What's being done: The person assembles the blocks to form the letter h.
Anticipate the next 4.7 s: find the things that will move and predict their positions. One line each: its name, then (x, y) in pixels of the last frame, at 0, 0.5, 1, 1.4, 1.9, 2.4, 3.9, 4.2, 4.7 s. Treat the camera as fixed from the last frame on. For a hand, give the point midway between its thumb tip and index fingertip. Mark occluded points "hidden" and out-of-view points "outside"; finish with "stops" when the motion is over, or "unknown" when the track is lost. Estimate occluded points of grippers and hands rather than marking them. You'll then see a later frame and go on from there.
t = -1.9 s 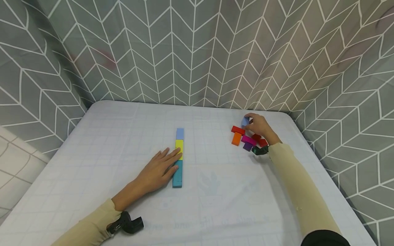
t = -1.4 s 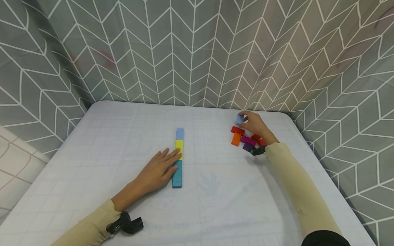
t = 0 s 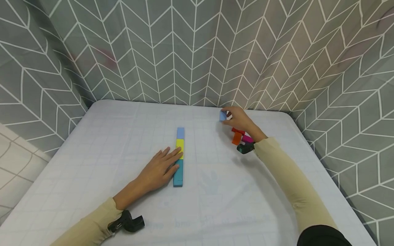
light blue block: (223, 116) (213, 115) (206, 114) (201, 115) (195, 117) (188, 118) (181, 124) stops
right hand: (221, 116) (212, 115) (204, 114) (199, 114) (191, 117) (185, 118) (178, 122) stops

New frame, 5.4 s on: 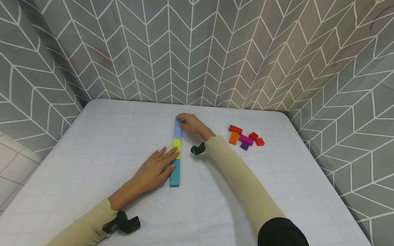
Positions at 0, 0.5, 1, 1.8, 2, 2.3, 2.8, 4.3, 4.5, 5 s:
right hand: (176, 121) (176, 121) (175, 121) (185, 118) (192, 119) (205, 118) (225, 121) (235, 129) (236, 129) (240, 125)

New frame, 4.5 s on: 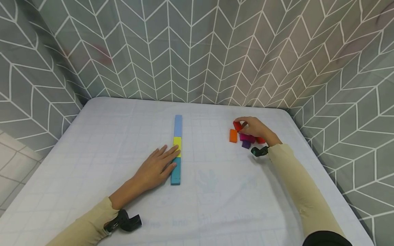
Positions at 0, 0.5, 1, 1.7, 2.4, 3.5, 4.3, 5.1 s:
right hand: (237, 127) (242, 123) (247, 121) (239, 125) (238, 125) (239, 126) (240, 123) (233, 122)

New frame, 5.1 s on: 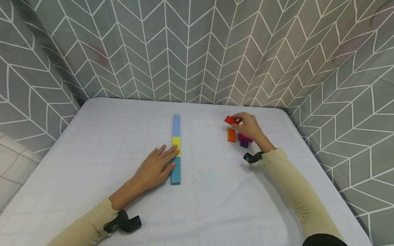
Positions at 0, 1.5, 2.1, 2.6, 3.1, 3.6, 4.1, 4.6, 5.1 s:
long red block: (231, 121) (210, 125) (204, 128) (198, 131) (193, 131) (191, 133) (188, 138) stops
right hand: (231, 121) (209, 126) (202, 129) (196, 131) (191, 132) (189, 134) (186, 138) stops

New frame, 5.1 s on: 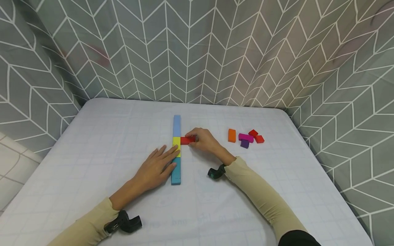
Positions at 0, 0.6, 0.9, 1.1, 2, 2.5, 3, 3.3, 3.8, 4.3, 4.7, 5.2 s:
small red block: (253, 133) (253, 133) (253, 133) (253, 133) hidden hidden (253, 133) (253, 133) (254, 133) (253, 130) (250, 128) (242, 127)
right hand: (185, 141) (192, 134) (198, 133) (203, 132) (233, 128) (247, 127) (252, 133) (252, 134) (253, 133) (252, 130) (249, 128) (240, 128)

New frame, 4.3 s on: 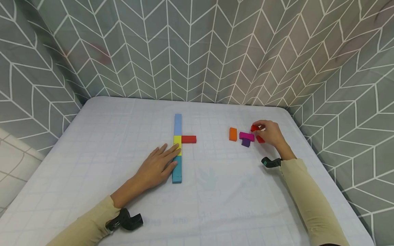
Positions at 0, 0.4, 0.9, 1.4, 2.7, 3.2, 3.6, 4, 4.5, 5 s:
small red block: (255, 128) (251, 127) (243, 126) (236, 126) (219, 129) (214, 132) (211, 134) (208, 135) (205, 137) (202, 138)
right hand: (253, 129) (250, 127) (241, 126) (234, 127) (216, 130) (211, 132) (208, 134) (207, 135) (202, 137) (199, 139)

